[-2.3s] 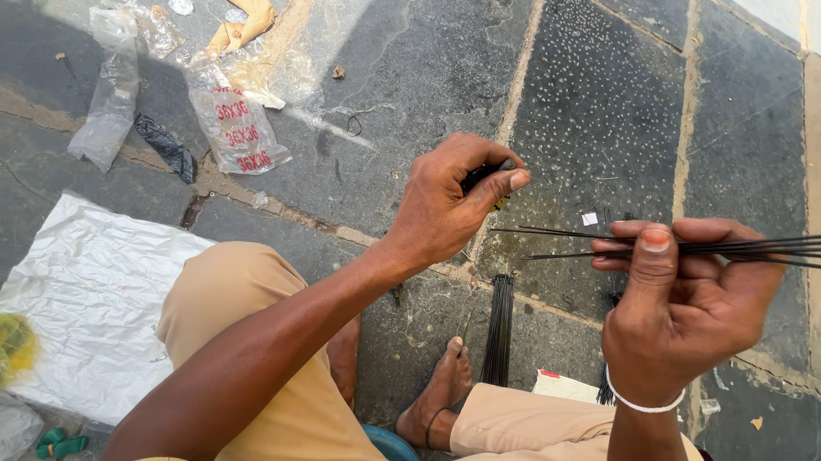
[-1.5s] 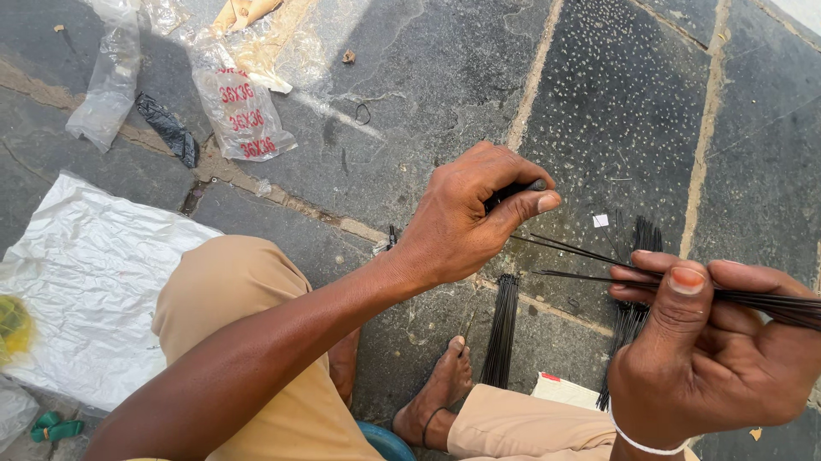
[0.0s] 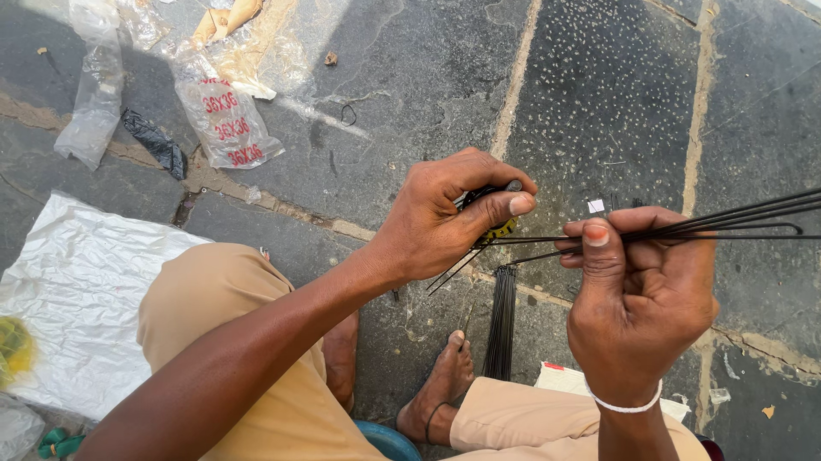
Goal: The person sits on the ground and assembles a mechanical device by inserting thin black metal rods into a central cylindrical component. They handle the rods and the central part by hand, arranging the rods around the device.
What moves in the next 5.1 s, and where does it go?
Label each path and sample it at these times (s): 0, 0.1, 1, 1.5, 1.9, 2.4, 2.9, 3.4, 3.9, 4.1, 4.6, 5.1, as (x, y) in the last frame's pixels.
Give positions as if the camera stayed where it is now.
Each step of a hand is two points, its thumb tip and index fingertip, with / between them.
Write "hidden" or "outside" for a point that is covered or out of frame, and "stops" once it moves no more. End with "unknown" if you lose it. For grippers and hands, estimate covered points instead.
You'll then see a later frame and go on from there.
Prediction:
black bicycle wheel hub: (494, 211) (495, 212) (489, 203) (492, 210) (496, 209) (489, 208) (497, 214) (498, 217) (482, 163) (469, 132) (456, 118) (453, 136)
bunch of thin black spokes: (654, 233) (650, 234) (698, 267) (661, 250) (646, 246) (649, 254) (647, 238) (635, 228) hidden hidden hidden hidden
single thin black spoke: hidden hidden hidden hidden hidden hidden (401, 415) (420, 339) (426, 313) hidden hidden hidden
left hand: (526, 210)/(527, 192) (527, 211)/(528, 195) (525, 208)/(524, 192) (522, 199)/(527, 185) (524, 204)/(529, 188) (512, 188)/(522, 177) (519, 200)/(530, 189) (520, 206)/(530, 192) (496, 151)/(507, 145) (486, 132)/(492, 134) (469, 105)/(474, 108) (487, 134)/(484, 124)
right hand: (593, 221)/(617, 222) (589, 221)/(611, 224) (648, 239)/(675, 243) (602, 224)/(642, 225) (582, 228)/(616, 231) (594, 239)/(603, 229) (600, 209)/(631, 213) (560, 203)/(585, 203) (479, 273)/(476, 271) (431, 298)/(449, 301) (524, 292)/(529, 292) (508, 314)/(519, 308)

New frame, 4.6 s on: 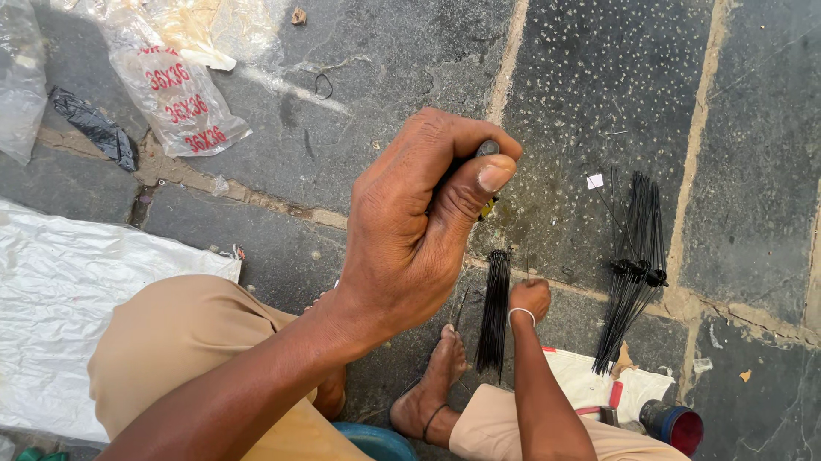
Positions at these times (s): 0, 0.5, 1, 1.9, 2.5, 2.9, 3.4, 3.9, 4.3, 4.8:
black bicycle wheel hub: (480, 179) (471, 194) (474, 217) (487, 250) (521, 285) (517, 284) (515, 286) (520, 294) (521, 293) (522, 300)
bunch of thin black spokes: hidden hidden (526, 276) (795, 318) (755, 365) (732, 371) (739, 366) (748, 382) (736, 355) (753, 382)
left hand: (503, 171)/(506, 161) (521, 197)/(515, 178) (512, 200)/(506, 177) (528, 232)/(531, 207) (556, 286)/(564, 255) (555, 283)/(562, 253) (550, 281)/(560, 251) (558, 292)/(569, 260) (555, 293)/(565, 261) (557, 294)/(561, 270)
right hand: (519, 280)/(525, 279) (502, 301)/(512, 294) (514, 297)/(521, 298) outside (701, 329)/(758, 331) (658, 337)/(712, 338) (685, 335)/(705, 332) (773, 359)/(783, 370) (656, 327)/(678, 317) (792, 369)/(802, 377)

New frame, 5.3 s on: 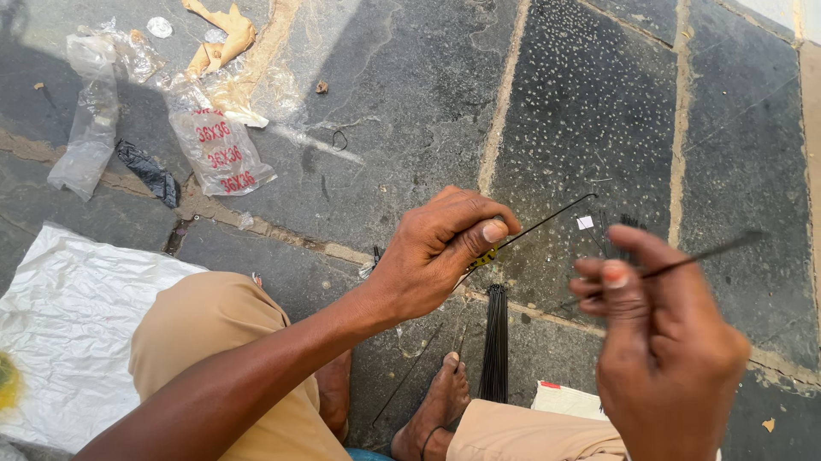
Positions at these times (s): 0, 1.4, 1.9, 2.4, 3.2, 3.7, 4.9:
black bicycle wheel hub: (482, 248) (492, 245) (470, 214) (458, 205) (475, 243) (481, 256) (425, 209)
single thin black spoke: (408, 374) (408, 374) (411, 370) (535, 289) hidden hidden hidden
left hand: (503, 231)/(513, 232) (503, 216)/(521, 211) (481, 190)/(493, 192) (466, 182)/(475, 179) (492, 216)/(492, 213) (509, 239)/(511, 236) (426, 139)/(440, 146)
right hand: (613, 258)/(624, 235) (599, 222)/(607, 211) (413, 354)/(440, 346) (542, 299)/(545, 299) (497, 259)/(508, 243) (479, 258)/(522, 245) (599, 285)/(585, 257)

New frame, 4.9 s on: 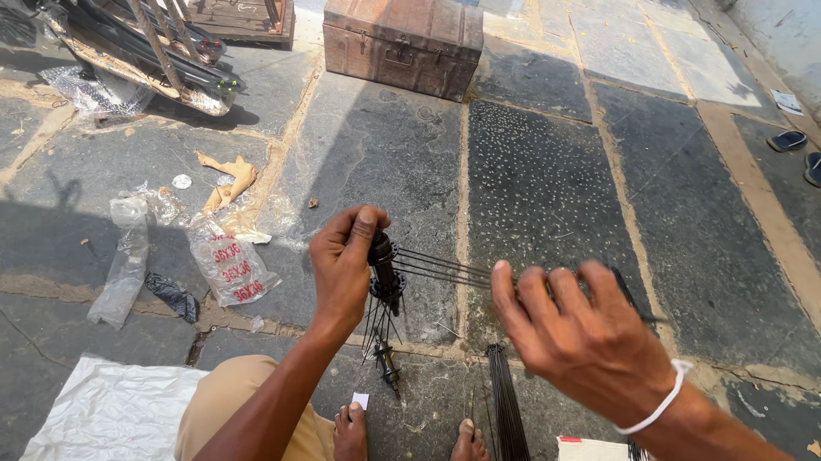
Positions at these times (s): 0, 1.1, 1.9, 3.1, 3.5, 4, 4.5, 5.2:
black bicycle wheel hub: (384, 269) (408, 294) (420, 318) (404, 293) (418, 306) (370, 281) (378, 273) (384, 313)
left hand: (369, 215)/(385, 218) (329, 205)/(378, 238) (403, 220)/(440, 241) (361, 198)/(380, 229) (381, 210)/(408, 249) (339, 196)/(360, 245) (336, 185)/(359, 232) (327, 198)/(360, 252)
right hand: (532, 295)/(512, 275) (437, 315)/(429, 286) (493, 248)/(482, 241) (433, 385)/(439, 371) (396, 191)/(393, 183) (499, 368)/(518, 370) (505, 377)/(512, 369) (535, 316)/(531, 296)

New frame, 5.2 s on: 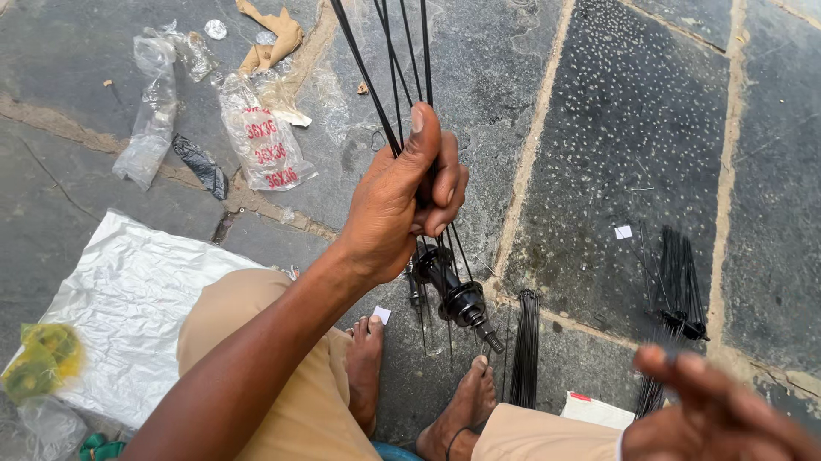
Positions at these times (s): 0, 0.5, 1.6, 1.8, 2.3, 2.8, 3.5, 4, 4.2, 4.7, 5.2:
black bicycle wheel hub: (452, 289) (487, 289) (493, 295) (485, 296) (489, 302) (476, 293) (467, 278) (488, 251) stops
bunch of thin black spokes: hidden (561, 350) (536, 326) (535, 335) (534, 352) (629, 364) (633, 364) (649, 374) (633, 391) (623, 387) (661, 375)
left hand: (412, 116)/(435, 198) (439, 122)/(459, 204) (457, 129)/(471, 216) (447, 126)/(460, 211) (416, 124)/(437, 208) (373, 94)/(398, 177) (351, 89)/(387, 157) (349, 90)/(396, 145) (347, 90)/(400, 144) stops
right hand: (645, 338)/(647, 309) (616, 434)/(582, 399) (533, 380)/(535, 347) (585, 356)/(588, 324) (607, 442)/(582, 402) (688, 382)/(669, 351) (603, 338)/(600, 308) (769, 422)/(714, 365) (672, 419)/(652, 382) (682, 408)/(647, 374) (654, 357)/(629, 331)

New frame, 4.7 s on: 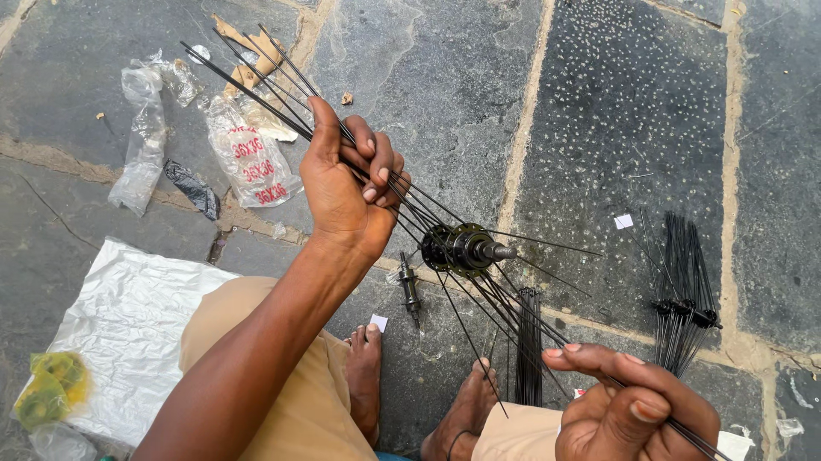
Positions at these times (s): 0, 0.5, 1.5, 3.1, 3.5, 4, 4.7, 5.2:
black bicycle wheel hub: (460, 248) (461, 248) (448, 247) (481, 279) (467, 268) stops
bunch of thin black spokes: (597, 371) (626, 356) hidden hidden (597, 380) (608, 387) (577, 332) (593, 373)
left hand: (303, 99)/(361, 149) (308, 98)/(366, 147) (340, 116)/(386, 183) (304, 214)/(365, 238) (290, 218)/(352, 237) (288, 221)/(349, 243) (294, 222)/(354, 242) (294, 224)/(353, 239)
right hand: (651, 388)/(621, 358) (617, 338)/(596, 315) (571, 282)/(579, 285) unknown

